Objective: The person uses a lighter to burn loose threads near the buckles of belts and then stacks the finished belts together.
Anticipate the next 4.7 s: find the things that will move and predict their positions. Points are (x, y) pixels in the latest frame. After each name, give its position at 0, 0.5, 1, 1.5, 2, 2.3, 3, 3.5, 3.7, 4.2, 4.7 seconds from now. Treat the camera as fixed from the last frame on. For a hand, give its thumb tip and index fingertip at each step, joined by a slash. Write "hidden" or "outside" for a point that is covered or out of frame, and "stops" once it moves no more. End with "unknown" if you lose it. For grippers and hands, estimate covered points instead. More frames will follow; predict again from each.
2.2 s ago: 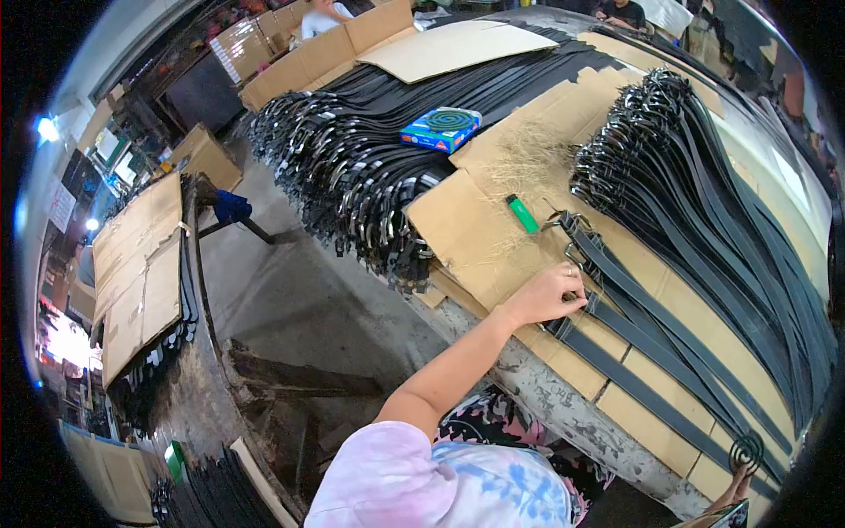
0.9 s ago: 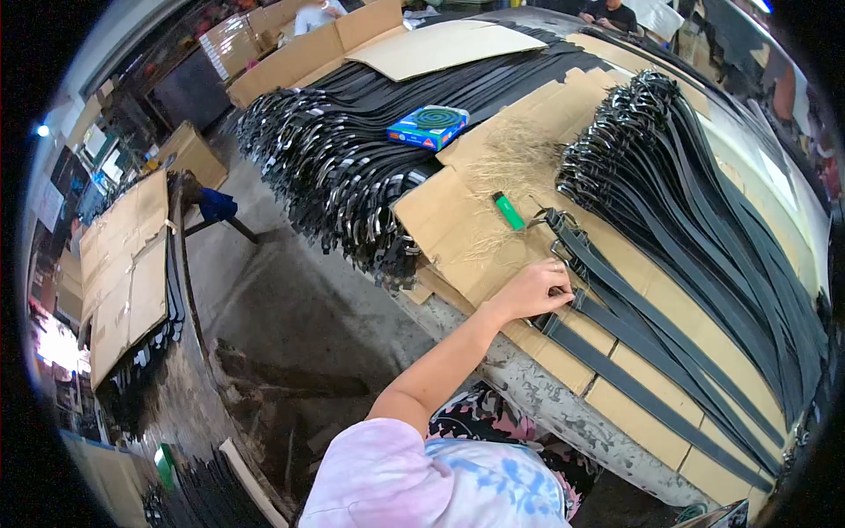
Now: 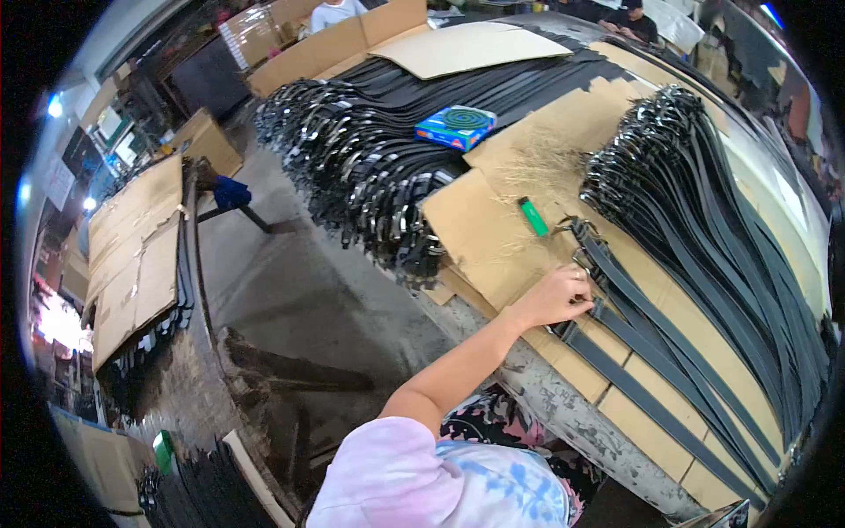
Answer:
green mosquito coil: hidden hidden (703, 391) (623, 325) (609, 319) (607, 319) (624, 319) (653, 327) (653, 329) (624, 321) (622, 320)
black belt with metal buckle: (671, 374) (670, 375) (666, 363) (680, 374) (676, 372) (675, 372) (678, 372) (689, 387) stops
left hand: (590, 306)/(583, 301) (589, 307)/(582, 304) (587, 306)/(583, 302) (586, 303)/(580, 299) (586, 303)/(579, 298) (587, 303)/(580, 299) (586, 296)/(584, 290) (614, 305)/(600, 292) (613, 303)/(599, 296) (607, 294)/(598, 294) (608, 295)/(599, 293)
right hand: outside/(699, 522) (705, 524)/(706, 513) (703, 415)/(701, 404) (626, 333)/(620, 335) (614, 325)/(612, 324) (610, 324)/(610, 324) (626, 323)/(620, 325) (654, 334)/(647, 331) (654, 334)/(645, 333) (627, 325)/(624, 330) (627, 323)/(626, 330)

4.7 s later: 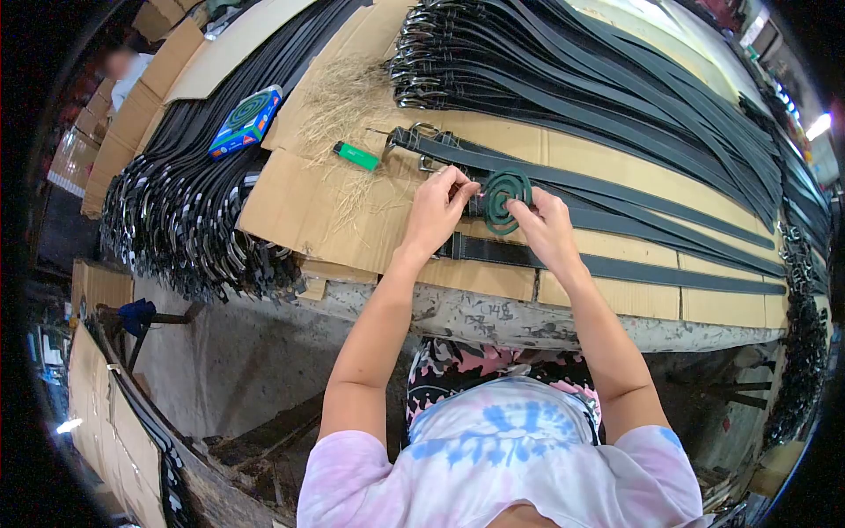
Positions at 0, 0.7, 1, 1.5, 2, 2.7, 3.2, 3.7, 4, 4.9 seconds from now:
green mosquito coil: (507, 202) (521, 209) (517, 219) (519, 220) (524, 220) (509, 220) (510, 222) (489, 199) (483, 200) (543, 178)
black belt with metal buckle: (623, 228) (625, 228) (634, 229) (632, 228) (631, 227) (628, 229) (626, 227) (613, 225) (605, 225) (620, 225)
left hand: (475, 185)/(465, 188) (446, 187)/(451, 175) (467, 207)/(477, 199) (465, 209)/(474, 202) (467, 211)/(471, 204) (470, 215)/(472, 204) (468, 213)/(470, 204) (452, 199)/(448, 193) (453, 199)/(449, 191) (450, 209)/(452, 190)
right hand: (513, 202)/(519, 209) (526, 211)/(526, 216) (523, 223)/(526, 228) (525, 224)/(522, 227) (530, 225)/(528, 228) (515, 225)/(512, 226) (516, 225)/(513, 226) (496, 204)/(496, 206) (488, 200)/(493, 205) (548, 186)/(543, 189)

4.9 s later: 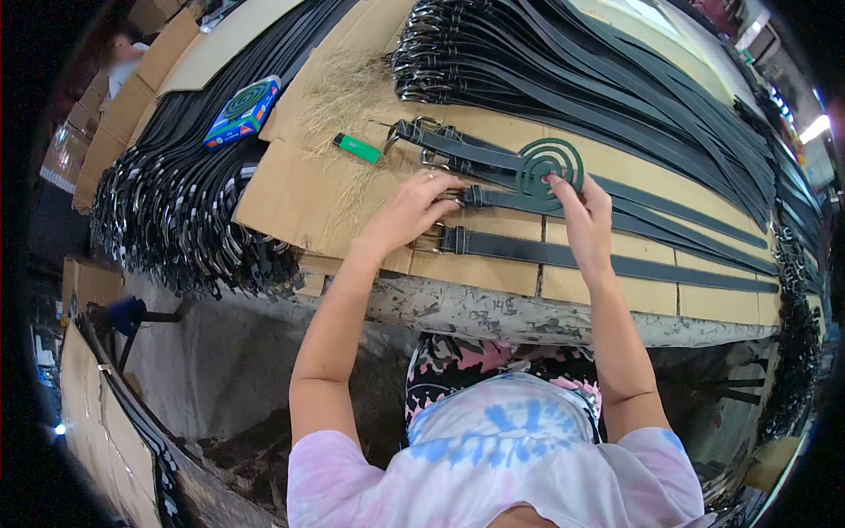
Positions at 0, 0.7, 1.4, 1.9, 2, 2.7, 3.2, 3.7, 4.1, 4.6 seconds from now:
green mosquito coil: (549, 174) (536, 186) (507, 194) (500, 199) (509, 195) (520, 199) (519, 200) (504, 207) (539, 191) (524, 211)
left hand: (454, 204)/(457, 184) (480, 195)/(470, 188) (463, 182)/(459, 184) (463, 179)/(458, 182) (460, 176)/(456, 176) (481, 195)/(472, 194) (470, 190)/(463, 190) (463, 193)/(457, 194) (471, 201)/(472, 180) (483, 201)/(480, 198)
right hand: (554, 182)/(548, 185) (546, 183)/(537, 184) (516, 196)/(512, 199) (512, 200)/(508, 199) (517, 198)/(514, 196) (528, 199)/(521, 199) (526, 202)/(520, 201) (513, 212)/(506, 207) (545, 193)/(538, 194) (532, 215)/(529, 215)

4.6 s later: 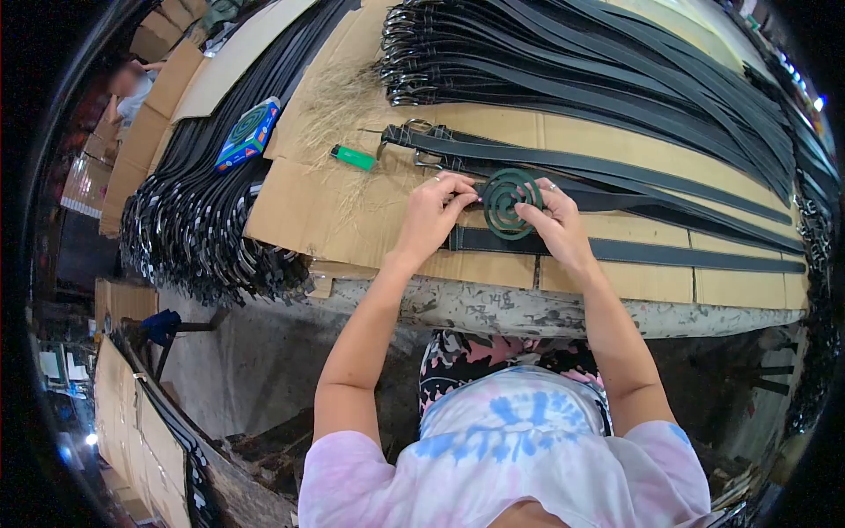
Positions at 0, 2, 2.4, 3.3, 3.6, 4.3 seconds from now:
green mosquito coil: (512, 203) hidden (772, 230) (693, 204) (633, 182) (493, 175)
black belt with metal buckle: (621, 202) (618, 251) (605, 256) stops
black belt with metal buckle: (597, 165) (597, 165) (597, 165) (684, 185) (624, 167) (625, 168)
left hand: (471, 197)/(469, 194) (463, 261)/(468, 220) (424, 176)/(413, 134) (463, 181)/(464, 146) (458, 183)/(454, 143) (449, 170)/(445, 166)

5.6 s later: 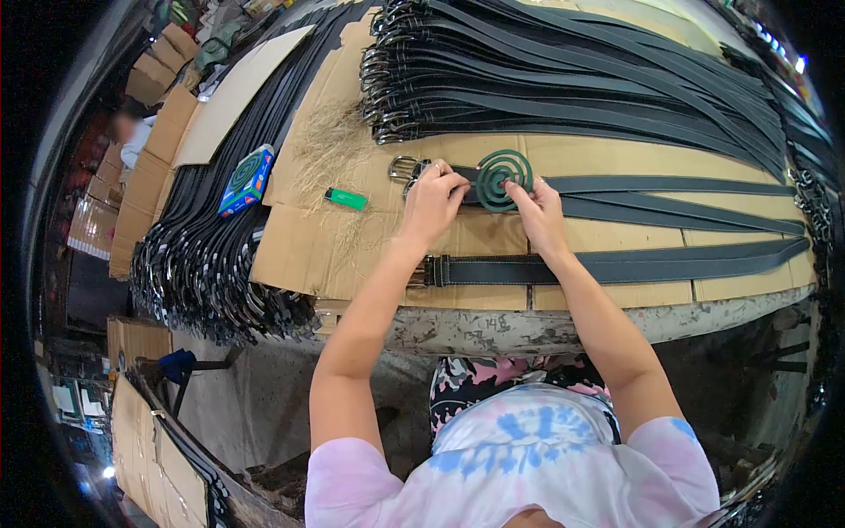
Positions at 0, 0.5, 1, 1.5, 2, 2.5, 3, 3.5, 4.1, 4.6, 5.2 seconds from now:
green mosquito coil: (503, 181) (487, 191) (495, 192) (501, 204) (488, 209) (487, 208) (489, 209) (494, 201) (465, 192) (475, 185) (486, 159)
black belt with metal buckle: (607, 183) (608, 185) (609, 183) (612, 183) (606, 183) (606, 184) (605, 184) (600, 186) (576, 191) (573, 191) (596, 179)
left hand: (465, 188)/(461, 179) (455, 178)/(450, 179) (430, 169)/(428, 165) (449, 196)/(457, 192) (454, 198)/(454, 193) (454, 198)/(454, 193) (453, 195)/(453, 192) (446, 189)/(442, 185) (435, 184)/(430, 183) (430, 192)/(424, 183) (427, 184)/(430, 185)
right hand: (510, 185)/(506, 189) (493, 196)/(492, 195) (499, 196)/(497, 193) (506, 206)/(503, 205) (492, 213)/(492, 213) (492, 215)/(493, 213) (493, 214)/(493, 212) (496, 206)/(494, 201) (467, 195)/(475, 198) (480, 188)/(484, 190) (494, 158)/(487, 163)

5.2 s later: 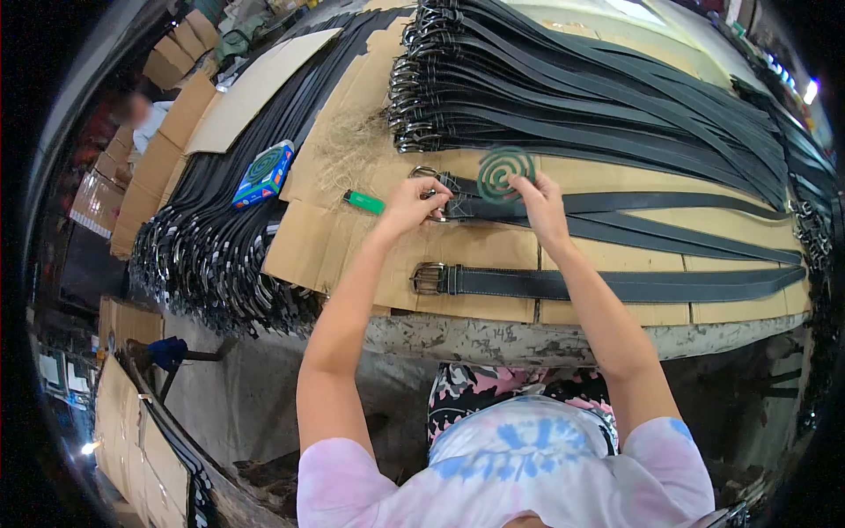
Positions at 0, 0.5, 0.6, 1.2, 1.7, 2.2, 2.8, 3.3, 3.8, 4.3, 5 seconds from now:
green mosquito coil: (506, 176) (505, 192) (509, 192) (505, 205) (498, 200) (496, 201) (499, 213) (486, 216) (481, 219) (496, 192) (476, 204)
left hand: (446, 195)/(448, 196) (474, 206)/(459, 195) (470, 206)/(457, 196) (463, 214)/(457, 207) (460, 207)/(456, 206) (461, 209)/(456, 206) (458, 210)/(454, 206) (447, 206)/(443, 204) (442, 203)/(438, 202) (458, 208)/(448, 195) (442, 194)/(437, 195)
right hand: (514, 175)/(506, 180) (514, 191)/(506, 196) (517, 191)/(508, 194) (512, 207)/(507, 206) (506, 204)/(505, 206) (504, 202)/(504, 204) (507, 215)/(503, 214) (494, 218)/(489, 215) (489, 221)/(486, 216) (506, 193)/(498, 195) (484, 205)/(482, 204)

